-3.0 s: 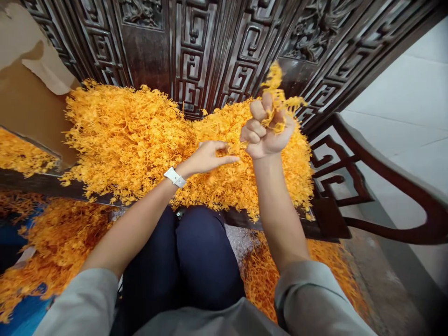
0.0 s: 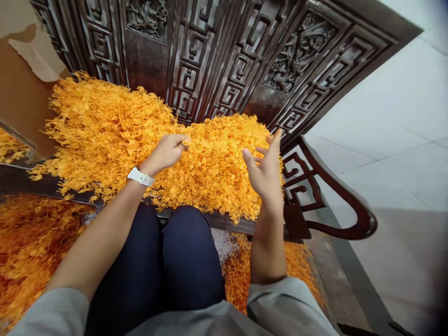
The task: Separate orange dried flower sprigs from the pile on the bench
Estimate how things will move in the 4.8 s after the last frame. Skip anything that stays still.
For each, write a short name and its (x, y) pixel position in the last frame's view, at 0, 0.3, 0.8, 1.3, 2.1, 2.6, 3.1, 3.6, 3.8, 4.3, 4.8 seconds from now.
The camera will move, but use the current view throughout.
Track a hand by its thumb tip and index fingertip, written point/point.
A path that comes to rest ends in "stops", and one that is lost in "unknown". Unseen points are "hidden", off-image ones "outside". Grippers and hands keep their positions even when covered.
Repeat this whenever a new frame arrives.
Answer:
orange flower sprig: (204, 147) (209, 155) (201, 150) (209, 159) (210, 162) (201, 150) (213, 156) (181, 139) (192, 141) (210, 158) (190, 130)
left hand: (184, 148)/(185, 154) (193, 154)/(194, 161) (195, 146)/(190, 156) (208, 161)/(201, 169) (207, 156)/(201, 166) (195, 140)/(190, 151) (205, 150)/(198, 162) (182, 134)/(178, 144) (188, 131)/(185, 146) (203, 152)/(209, 157) (189, 125)/(191, 139)
right hand: (241, 154)/(260, 130) (220, 159)/(223, 147) (201, 225)/(196, 224) (228, 163)/(229, 152) (213, 169)/(217, 170) (215, 288)/(213, 287) (227, 167)/(229, 164) (187, 265)/(185, 272) (256, 191)/(237, 185) (211, 164)/(209, 175) (251, 209)/(231, 206)

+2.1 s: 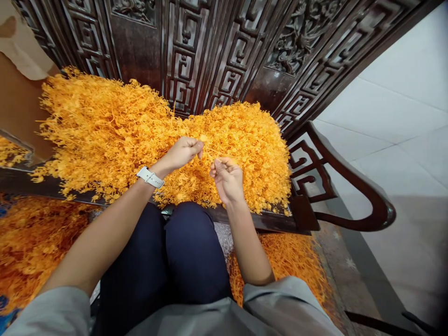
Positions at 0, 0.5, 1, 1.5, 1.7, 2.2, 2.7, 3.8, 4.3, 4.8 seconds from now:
orange flower sprig: (209, 155) (199, 142) (212, 148) (178, 132) (189, 133) (208, 150) (186, 121) (201, 167) (194, 159) (189, 141)
left hand: (206, 148)/(200, 160) (192, 132)/(187, 144) (203, 142)/(196, 155) (179, 127)/(175, 138) (184, 122)/(182, 139) (201, 145)/(208, 150) (184, 116)/(188, 131) (214, 134)/(212, 150) (206, 136)/(207, 147) (191, 124)/(193, 134)
right hand: (212, 162)/(217, 163) (215, 290)/(212, 290) (228, 160)/(230, 156) (186, 265)/(185, 272) (259, 186)/(237, 179) (210, 158)/(208, 169) (252, 206)/(230, 204) (216, 149)/(212, 152) (200, 174)/(201, 182) (281, 162)/(273, 146)

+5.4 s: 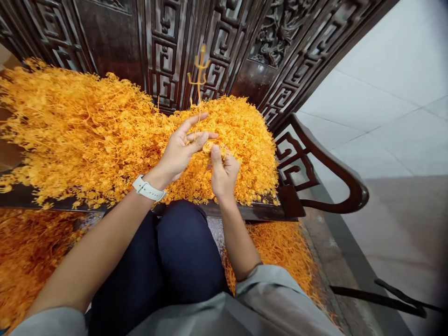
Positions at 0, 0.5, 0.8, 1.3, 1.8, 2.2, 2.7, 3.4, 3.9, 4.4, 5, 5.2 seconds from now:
orange flower sprig: (203, 121) (211, 143) (216, 144) (190, 109) (209, 130) (197, 131) (175, 115) (186, 127) (198, 119) (193, 119) (163, 104) (170, 109)
left hand: (210, 133)/(207, 117) (215, 135)/(216, 144) (223, 138)/(222, 148) (193, 117)/(194, 126) (205, 130)/(212, 131) (196, 127)/(200, 124) (172, 105)/(183, 113) (191, 128)/(192, 131) (195, 121)/(197, 137) (194, 122)/(198, 128) (160, 102)/(165, 113) (170, 109)/(178, 118)
right hand: (215, 148)/(211, 162) (187, 184)/(197, 204) (216, 184)/(227, 204) (234, 191)/(227, 193) (208, 145)/(212, 143) (200, 162)/(202, 168) (243, 168)/(230, 158) (180, 234)/(178, 246) (207, 161)/(205, 167) (213, 159)/(213, 163) (216, 158)/(213, 149) (180, 167)/(179, 163)

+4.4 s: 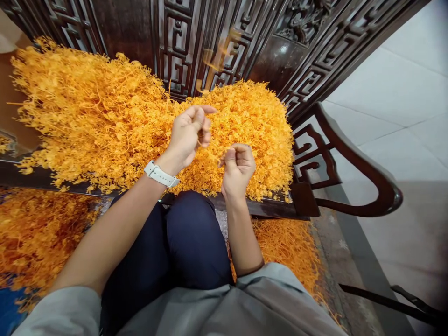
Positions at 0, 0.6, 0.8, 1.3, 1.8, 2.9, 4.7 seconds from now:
orange flower sprig: (208, 103) (175, 84) (183, 89) (181, 91) (203, 116) (194, 99) (164, 99)
left hand: (208, 106)/(212, 114) (171, 81)/(177, 94) (182, 90)/(191, 101) (178, 95)/(177, 105) (204, 125)/(200, 128) (209, 107)/(199, 124) (185, 90)/(180, 108)
right hand: (227, 149)/(226, 153) (231, 147)/(228, 137) (191, 156)/(190, 152) (234, 172)/(220, 167) (208, 140)/(211, 141) (225, 141)/(234, 140) unknown

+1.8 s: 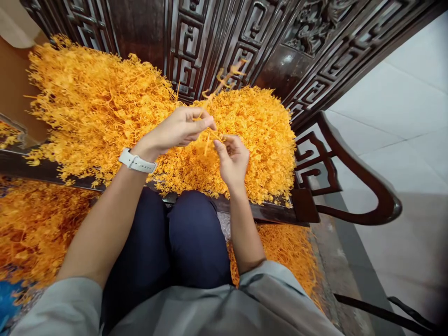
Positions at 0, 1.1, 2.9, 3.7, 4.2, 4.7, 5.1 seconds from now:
orange flower sprig: (212, 117) (206, 99) (174, 98) (210, 112) (236, 151) (235, 136) (222, 127)
left hand: (213, 125)/(209, 128) (220, 108)/(209, 124) (196, 91)/(189, 108) (228, 120)/(217, 128) (246, 143)/(227, 152) (248, 133)/(221, 141) (237, 123)/(212, 136)
right hand: (215, 140)/(217, 141) (232, 142)/(240, 141) unknown

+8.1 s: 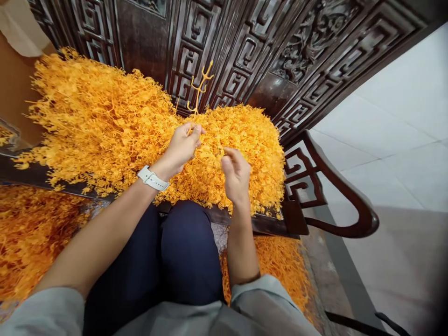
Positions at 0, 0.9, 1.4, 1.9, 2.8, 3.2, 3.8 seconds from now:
orange flower sprig: (197, 114) (146, 121) (182, 100) (142, 111) (233, 136) (233, 149) (228, 158)
left hand: (202, 127)/(202, 135) (143, 102)/(145, 112) (194, 109)/(187, 121) (158, 111)/(152, 118) (237, 143)/(225, 153) (233, 150)/(226, 151) (235, 165)/(225, 167)
right hand: (224, 157)/(218, 152) (218, 201)/(209, 214) (223, 150)/(219, 142) unknown

